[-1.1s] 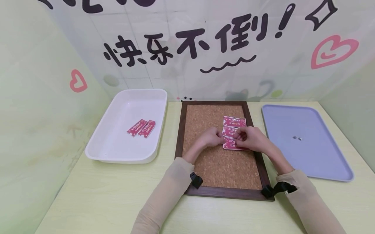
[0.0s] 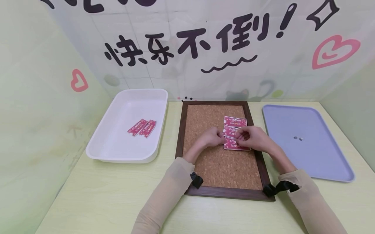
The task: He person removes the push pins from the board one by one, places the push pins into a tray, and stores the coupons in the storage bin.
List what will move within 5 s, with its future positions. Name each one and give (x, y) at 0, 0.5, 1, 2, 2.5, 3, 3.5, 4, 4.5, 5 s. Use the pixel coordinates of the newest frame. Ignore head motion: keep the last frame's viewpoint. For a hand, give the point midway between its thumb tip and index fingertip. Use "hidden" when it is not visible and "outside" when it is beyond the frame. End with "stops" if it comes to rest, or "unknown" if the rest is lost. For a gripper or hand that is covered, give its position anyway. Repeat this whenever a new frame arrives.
pink coupon: (236, 144) (236, 145) (230, 142) (201, 123) (179, 117) (158, 116) (146, 121) (144, 126) stops
small metal push pin: hidden (243, 135) (252, 131) (271, 123) (288, 122) (298, 125) (301, 128) (301, 131) (299, 134) (300, 134)
left hand: (225, 143) (225, 143) (219, 140) (190, 124) (167, 121) (146, 121) (136, 125) (133, 130) stops
right hand: (239, 141) (244, 138) (254, 133) (274, 124) (291, 123) (302, 126) (306, 128) (304, 132) (303, 134) (307, 130)

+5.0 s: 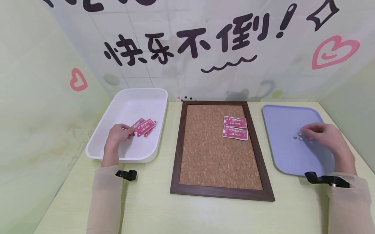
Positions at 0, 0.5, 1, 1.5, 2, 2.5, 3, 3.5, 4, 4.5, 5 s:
left hand: (131, 131) (131, 127) (133, 123) (141, 116) (163, 113) (189, 119) (207, 126) (219, 129) (224, 130) stops
right hand: (306, 130) (300, 124) (286, 123) (273, 123) (259, 123) (246, 126) (240, 130) stops

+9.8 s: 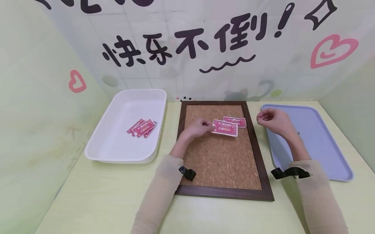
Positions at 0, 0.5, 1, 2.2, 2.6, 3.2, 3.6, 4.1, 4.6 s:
pink coupon: (225, 128) (202, 118) (173, 112) (147, 123) stops
small metal push pin: (258, 120) (270, 116) (287, 117) (288, 128) stops
left hand: (214, 129) (191, 120) (163, 117) (138, 129) (137, 131) (135, 128) (134, 124) (137, 120) (144, 115)
right hand: (260, 119) (273, 115) (290, 116) (293, 129) (292, 130) (292, 128) (292, 124) (287, 119) (273, 116)

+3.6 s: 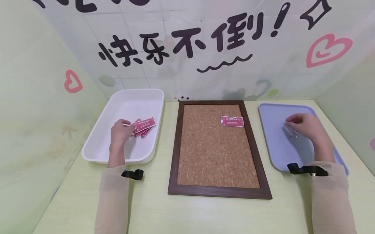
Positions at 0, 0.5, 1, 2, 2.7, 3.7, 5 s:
left hand: (131, 125) (134, 120) (142, 115) (180, 114) (208, 123) (223, 122) (224, 123)
right hand: (289, 123) (284, 118) (270, 115) (242, 123) (239, 123) (233, 119) (232, 119)

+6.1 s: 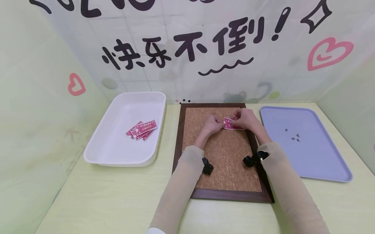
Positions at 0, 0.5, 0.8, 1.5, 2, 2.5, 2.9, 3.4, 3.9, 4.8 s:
pink coupon: (231, 125) (231, 124) (232, 124) (233, 125) (232, 124) (232, 125) (230, 126) (222, 125) (209, 117) (159, 113)
small metal push pin: hidden hidden hidden (233, 119) (234, 120) (236, 122) (235, 127) (246, 127) (262, 124) (288, 126)
left hand: (224, 125) (224, 126) (224, 126) (224, 126) (223, 126) (223, 127) (221, 129) (213, 127) (199, 120) (149, 119)
right hand: (233, 121) (234, 121) (234, 121) (234, 121) (236, 119) (237, 124) (236, 129) (249, 128) (264, 126) (291, 128)

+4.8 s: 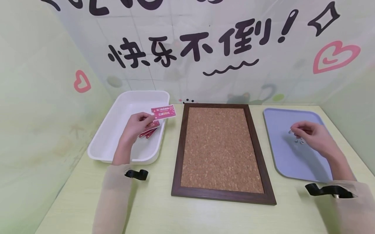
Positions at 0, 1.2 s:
pink coupon: (163, 112) (146, 125)
small metal push pin: (292, 128) (307, 137)
left hand: (154, 118) (136, 130)
right hand: (296, 130) (313, 138)

